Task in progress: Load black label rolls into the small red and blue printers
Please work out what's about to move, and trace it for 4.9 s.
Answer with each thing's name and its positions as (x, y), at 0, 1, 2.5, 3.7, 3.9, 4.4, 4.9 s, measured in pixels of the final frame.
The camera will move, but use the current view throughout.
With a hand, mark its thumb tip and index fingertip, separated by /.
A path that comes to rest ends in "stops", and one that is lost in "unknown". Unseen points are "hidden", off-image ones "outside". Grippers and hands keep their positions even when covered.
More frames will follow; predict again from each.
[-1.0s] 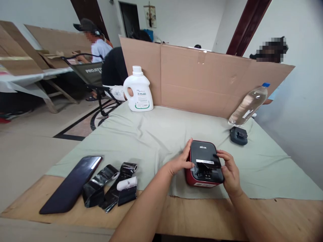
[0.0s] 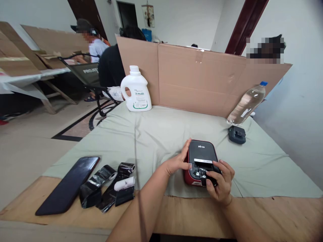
red label printer with black lid: (202, 163) (199, 162) (201, 153) (200, 160) stops
black label roll: hidden (203, 164) (135, 158) stops
black label roll: (99, 183) (99, 183) (99, 183) (203, 165) (206, 165) (205, 170) (205, 170)
left hand: (193, 168)/(190, 139) (194, 168)/(190, 138) (184, 144)/(186, 140) (191, 149)/(192, 144) (191, 149)/(192, 144) (189, 146)/(190, 142) (188, 153)/(197, 154)
right hand: (210, 178)/(208, 174) (209, 161)/(205, 159) (106, 165)/(113, 157) (200, 158)/(197, 154) (200, 155)/(197, 155) (217, 141)/(211, 137) (217, 168)/(208, 162)

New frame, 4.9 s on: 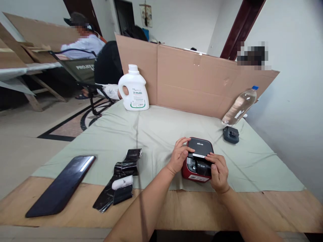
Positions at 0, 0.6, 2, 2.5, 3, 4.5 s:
red label printer with black lid: (198, 159) (198, 160) (161, 119) (144, 116) stops
small dark blue label printer: (231, 135) (231, 135) (231, 135) (231, 135) (229, 133) (193, 152)
left hand: (188, 151)/(195, 152) (184, 146)/(187, 139) (180, 151)/(184, 148) unknown
right hand: (213, 165)/(205, 159) (208, 164)/(205, 160) (155, 116)/(164, 111) (138, 113)/(148, 108) (221, 136)/(231, 130) (195, 151)/(200, 141)

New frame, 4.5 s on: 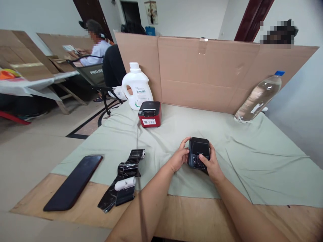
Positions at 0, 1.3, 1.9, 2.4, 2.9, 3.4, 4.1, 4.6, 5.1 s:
small dark blue label printer: (199, 154) (203, 162) (202, 168) (201, 169) (200, 171) (201, 166) (200, 162) (200, 158) (199, 168)
black label roll: (137, 156) (137, 156) (137, 156) (137, 156) (137, 156) (137, 156) (135, 163) (147, 190) (204, 167)
black label roll: hidden (204, 164) (206, 168) (205, 167) (205, 163) (154, 178) (98, 196) stops
left hand: (191, 152)/(190, 138) (195, 157)/(195, 148) (195, 152)/(192, 155) (193, 153)/(193, 153) stops
right hand: (200, 153)/(207, 141) (214, 146)/(212, 152) (201, 163)/(201, 160) (200, 163)/(202, 161) (204, 161)/(206, 157) (149, 175)/(151, 163) (123, 158)/(126, 153) (155, 222)/(147, 199) (205, 167)/(202, 159)

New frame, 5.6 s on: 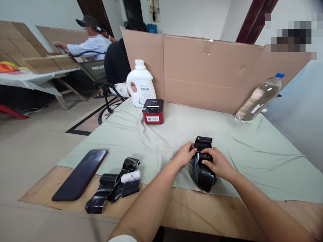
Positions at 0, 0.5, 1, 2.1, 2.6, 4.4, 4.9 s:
small dark blue label printer: (202, 164) (203, 164) (203, 165) (204, 170) (205, 171) (244, 132) (244, 132)
black label roll: (204, 162) (204, 161) (204, 161) (211, 183) (211, 183) hidden hidden
left hand: (196, 149)/(196, 148) (195, 149)/(196, 148) (195, 149)/(196, 148) (202, 151)/(201, 152) (207, 167)/(208, 152) (204, 157)/(205, 154) unknown
right hand: (204, 160)/(201, 154) (208, 160)/(203, 152) (212, 159)/(210, 157) (210, 161)/(210, 156) (211, 166)/(211, 152) (157, 111)/(164, 104) (139, 112)/(156, 105)

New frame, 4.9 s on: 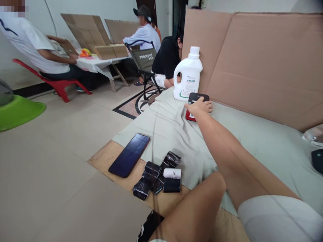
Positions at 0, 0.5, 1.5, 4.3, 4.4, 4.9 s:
red label printer with black lid: (197, 108) (236, 129) (262, 170) (268, 167) (269, 169) (266, 172)
black label roll: (170, 161) (170, 161) (170, 161) (176, 157) (185, 156) (274, 174)
right hand: (184, 105)/(202, 100) (242, 126)/(250, 119) (262, 197)/(275, 179) (177, 161)/(179, 154) (188, 162)/(188, 151) (278, 175)/(271, 165)

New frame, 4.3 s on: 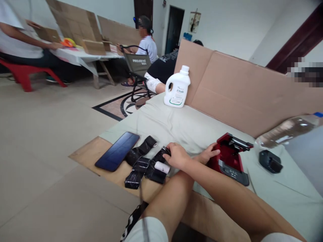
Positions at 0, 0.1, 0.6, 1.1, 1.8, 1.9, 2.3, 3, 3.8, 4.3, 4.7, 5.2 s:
red label printer with black lid: (230, 160) (231, 161) (230, 163) (230, 164) (231, 164) (231, 164) (234, 166) (237, 166) (236, 167) (221, 144) (211, 128) (200, 112)
black label roll: (164, 153) (172, 151) (233, 164) (228, 166) (228, 167) (228, 167) (228, 167) (228, 167) (229, 168) hidden hidden hidden
left hand: (221, 149)/(221, 144) (224, 155)/(221, 143) (224, 157)/(222, 143) (224, 157)/(221, 143) (224, 158)/(223, 143) (223, 156)/(222, 143) (219, 147)/(220, 142) (228, 156)/(221, 142) (230, 156)/(220, 145) unknown
right hand: (164, 156)/(166, 150) (174, 155)/(174, 147) (235, 164)/(231, 158) (228, 161)/(223, 154) (253, 159)/(247, 155) (255, 151)/(252, 144) (256, 164)/(246, 162) (255, 172)/(245, 168) (245, 165)/(236, 162) (231, 165)/(228, 164) (230, 165)/(227, 164) (236, 167)/(232, 167)

